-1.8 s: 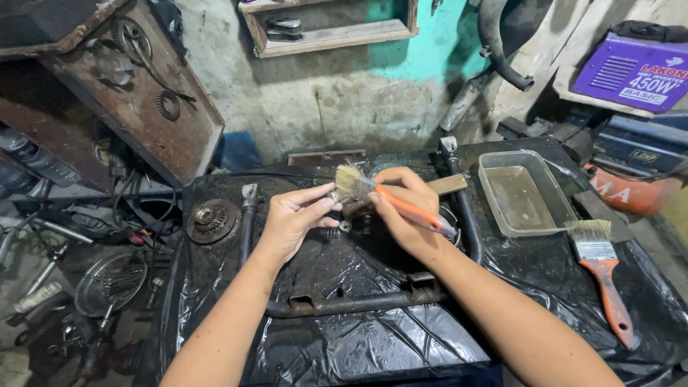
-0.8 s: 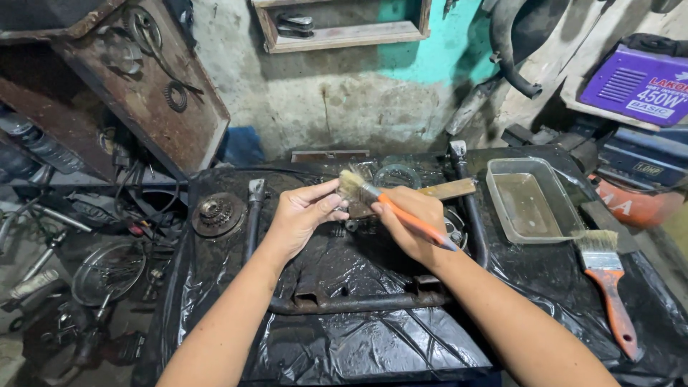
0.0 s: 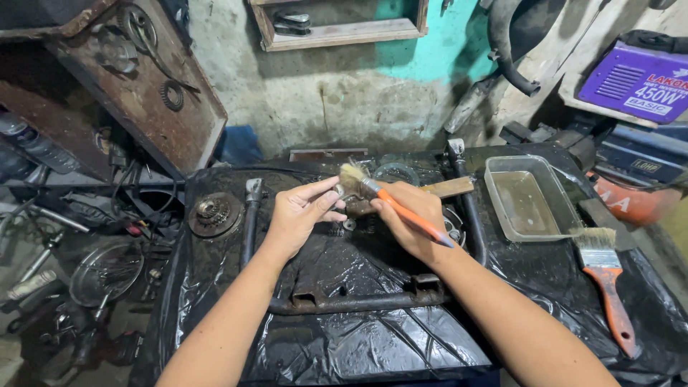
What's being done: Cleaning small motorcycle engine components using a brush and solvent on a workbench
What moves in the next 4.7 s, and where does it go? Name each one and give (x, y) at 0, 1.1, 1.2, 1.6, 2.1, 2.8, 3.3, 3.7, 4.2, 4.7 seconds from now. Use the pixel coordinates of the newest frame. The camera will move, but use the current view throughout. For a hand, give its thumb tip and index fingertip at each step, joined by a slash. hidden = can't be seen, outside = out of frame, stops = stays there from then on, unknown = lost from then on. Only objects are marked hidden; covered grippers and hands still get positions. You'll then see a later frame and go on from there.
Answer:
small round metal spring cap: (339, 192) (340, 198) (341, 198) (340, 197) (336, 198) (341, 189) (336, 194) (339, 197) (338, 198) (356, 226)
right hand: (376, 200)/(369, 191) (376, 189)/(385, 225) (377, 185)/(381, 216) (380, 186)/(382, 217) (371, 200)/(370, 221) (379, 195)/(372, 189) (372, 203)/(365, 198) (367, 207)/(359, 200) (368, 209)/(361, 208) (376, 197)/(368, 205)

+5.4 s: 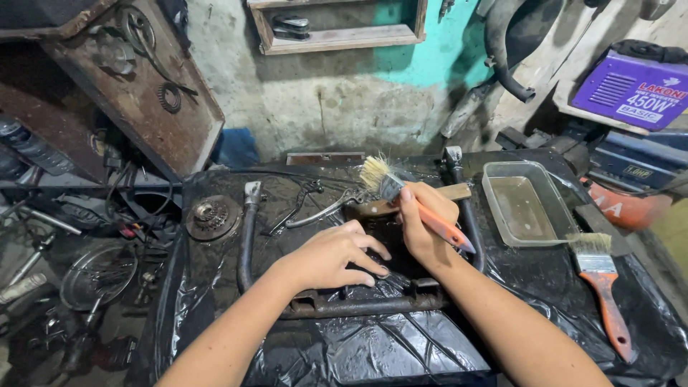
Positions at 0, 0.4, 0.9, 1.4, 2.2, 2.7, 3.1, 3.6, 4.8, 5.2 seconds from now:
orange-handled paintbrush: (416, 206) (415, 205) (412, 214) (388, 218) (393, 214) (400, 206) stops
small round metal spring cap: (382, 273) (372, 266) (347, 219) (340, 210) (343, 205) (344, 199) stops
left hand: (376, 285)/(385, 275) (372, 281)/(365, 275) (355, 232)/(356, 213) (338, 209)/(341, 189) stops
right hand: (408, 189)/(394, 197) (402, 187)/(393, 201) (395, 195)/(384, 211) (371, 212)/(366, 213) (374, 203)/(367, 215) (385, 196)/(377, 207) stops

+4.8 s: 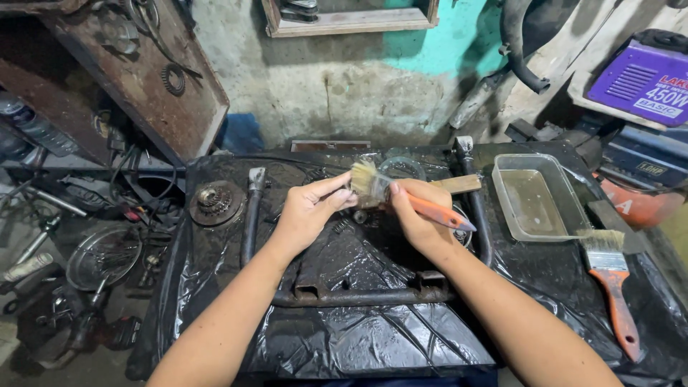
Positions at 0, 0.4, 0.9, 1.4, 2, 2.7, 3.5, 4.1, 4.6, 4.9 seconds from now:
orange-handled paintbrush: (411, 201) (410, 197) (402, 198) (409, 200) (403, 204) (412, 199) (411, 200) (415, 199) (454, 177) (466, 170)
small round metal spring cap: (350, 188) (351, 186) (347, 189) (348, 187) (340, 192) (343, 198) (339, 198) (344, 198) (342, 209) hidden
left hand: (347, 194)/(351, 174) (345, 193)/(350, 173) (344, 192)/(348, 174) (343, 191)/(347, 173) (339, 190)/(346, 180) (341, 196)/(345, 187) (341, 196)/(346, 188) (342, 199)/(347, 190) (344, 209)/(351, 202) (333, 208)/(338, 209)
right hand: (394, 186)/(386, 197) (389, 186)/(384, 199) (382, 191)/(382, 208) (394, 182)/(386, 191) (382, 197)/(378, 205) (390, 191)/(385, 198) (390, 189)/(385, 199) (398, 187)/(391, 183) (449, 150)/(434, 168) (459, 140)/(446, 162)

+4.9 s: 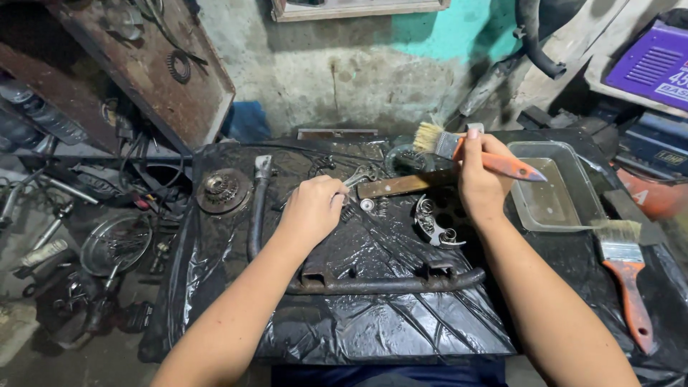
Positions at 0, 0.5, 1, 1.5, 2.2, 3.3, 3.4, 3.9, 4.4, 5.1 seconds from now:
orange-handled paintbrush: (476, 157) (487, 152) (500, 152) (496, 155) (492, 159) (489, 158) stops
left hand: (339, 196)/(345, 197) (362, 205)/(366, 194) (386, 220)/(390, 212) (410, 217)/(406, 214) (445, 185)/(439, 188) (411, 220)/(429, 219) (411, 222)/(427, 219) (431, 224)/(440, 218) (430, 216)/(435, 213) (432, 213)/(450, 193)
right hand: (470, 126)/(456, 149) (496, 125)/(469, 144) (505, 125)/(482, 134) (499, 130)/(474, 131) (498, 132)/(476, 137) (491, 131)/(470, 147) (490, 131)/(469, 148) (486, 131)/(467, 144) (484, 132)/(467, 146) (482, 131)/(466, 150)

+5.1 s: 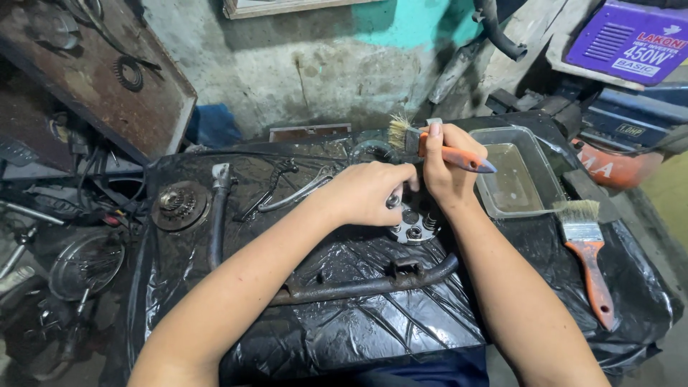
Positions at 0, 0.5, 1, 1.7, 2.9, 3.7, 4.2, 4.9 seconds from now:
orange-handled paintbrush: (440, 151) (458, 144) (457, 145) (455, 144) (390, 169) (386, 164) (386, 165) (531, 113)
small dark coil spring: (392, 201) (407, 189) (405, 183) (406, 180) (324, 160) (323, 162) (324, 166) (324, 176)
left hand: (394, 210)/(411, 188) (408, 195)/(420, 161) (403, 189)/(408, 154) (409, 190)/(414, 158) (323, 158)/(321, 148) (321, 164)/(320, 149) (322, 173)/(321, 154) (331, 182)/(333, 169)
right hand: (434, 123)/(422, 143) (463, 115)/(437, 135) (460, 115)/(436, 131) (458, 114)/(435, 130) (361, 161)/(354, 146) (364, 160)/(367, 142) (364, 156)/(369, 142) (522, 91)/(522, 116)

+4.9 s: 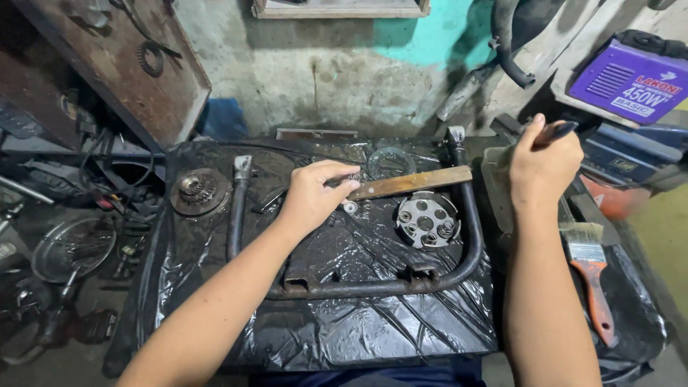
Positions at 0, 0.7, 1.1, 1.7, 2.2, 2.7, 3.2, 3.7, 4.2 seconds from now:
orange-handled paintbrush: (548, 138) (483, 137) (377, 159) (390, 166) (397, 163) (391, 163) (388, 160) (379, 169) (379, 171)
small dark coil spring: (354, 176) (350, 175) (332, 161) (332, 155) (336, 156) (333, 154) (335, 158) (333, 162) (325, 166)
left hand: (355, 184)/(359, 171) (351, 181)/(356, 168) (339, 165)/(336, 150) (334, 158)/(330, 144) (337, 162)/(332, 148) (331, 162)/(329, 148) (333, 166)/(334, 153) stops
right hand: (542, 116)/(540, 140) (472, 116)/(471, 121) (357, 159)/(364, 146) (367, 162)/(366, 146) (377, 159)/(376, 146) (373, 159)/(373, 142) (373, 156)/(373, 145) (364, 168)/(362, 155) (360, 175)/(360, 162)

